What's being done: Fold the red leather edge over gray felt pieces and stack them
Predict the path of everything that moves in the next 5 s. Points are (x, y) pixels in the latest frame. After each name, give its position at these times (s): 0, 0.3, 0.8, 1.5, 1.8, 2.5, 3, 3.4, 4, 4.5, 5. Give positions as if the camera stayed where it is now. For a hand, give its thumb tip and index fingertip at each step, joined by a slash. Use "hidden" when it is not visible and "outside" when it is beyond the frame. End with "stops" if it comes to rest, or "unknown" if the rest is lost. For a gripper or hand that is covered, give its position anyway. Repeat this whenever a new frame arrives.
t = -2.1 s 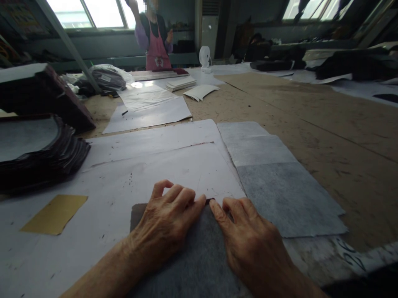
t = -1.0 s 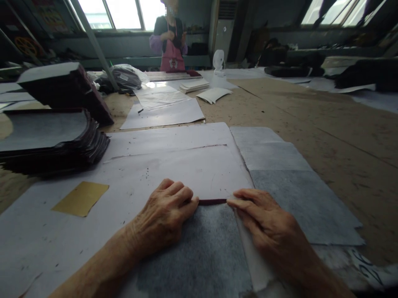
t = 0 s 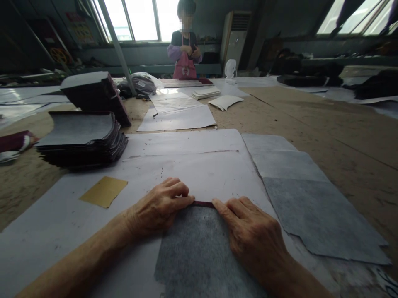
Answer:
gray felt piece with red leather edge: (202, 257) (201, 253) (197, 247) (202, 243) (200, 238) (200, 239) (200, 239) (199, 236) (182, 225) (186, 223) (189, 220)
left hand: (180, 201)/(197, 202) (182, 205)/(198, 202) (173, 198)/(189, 200) (169, 204)/(185, 204) (157, 191)/(170, 194) (157, 193)/(167, 194) (156, 191)/(167, 192) (182, 198)/(185, 196) (170, 180)/(167, 191) (169, 178)/(163, 189) (167, 175)/(164, 186)
right hand: (233, 213)/(214, 203) (225, 214)/(209, 205) (205, 211)/(193, 209) (197, 208)/(185, 210) (196, 207)/(178, 202) (194, 208)/(172, 199) (193, 206)/(168, 203) (194, 200)/(193, 204) (211, 184)/(217, 196) (215, 189)/(218, 194) (219, 171)/(217, 184)

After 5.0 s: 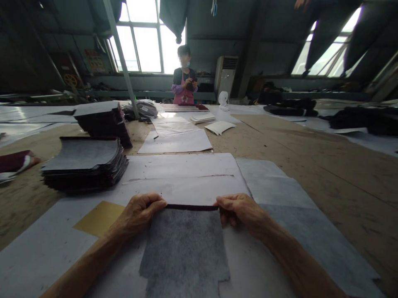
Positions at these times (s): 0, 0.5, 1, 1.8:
gray felt piece with red leather edge: (187, 251) (192, 243) (188, 227) (181, 188)
left hand: (167, 201)/(162, 213) (165, 200)/(162, 209) (166, 192)/(163, 201) (186, 198)/(186, 184)
right hand: (216, 198)/(214, 211) (218, 201)/(217, 208) (206, 208)/(204, 212) (206, 221)/(200, 212)

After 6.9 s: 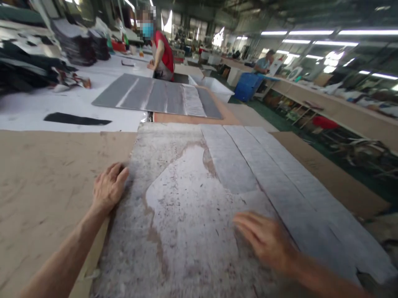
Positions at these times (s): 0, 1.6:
right hand: (239, 211)/(233, 211) (221, 118)/(221, 119)

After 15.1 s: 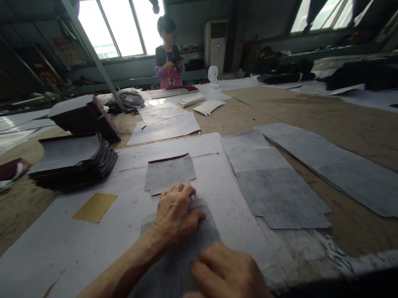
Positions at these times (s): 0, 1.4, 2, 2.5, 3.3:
gray felt piece with red leather edge: (177, 252) (189, 239) (192, 238) (193, 239) (194, 243)
left hand: (199, 210)/(196, 198) (194, 200)/(206, 202) (195, 205)/(210, 202) (196, 207)/(212, 205) (207, 213)/(216, 210)

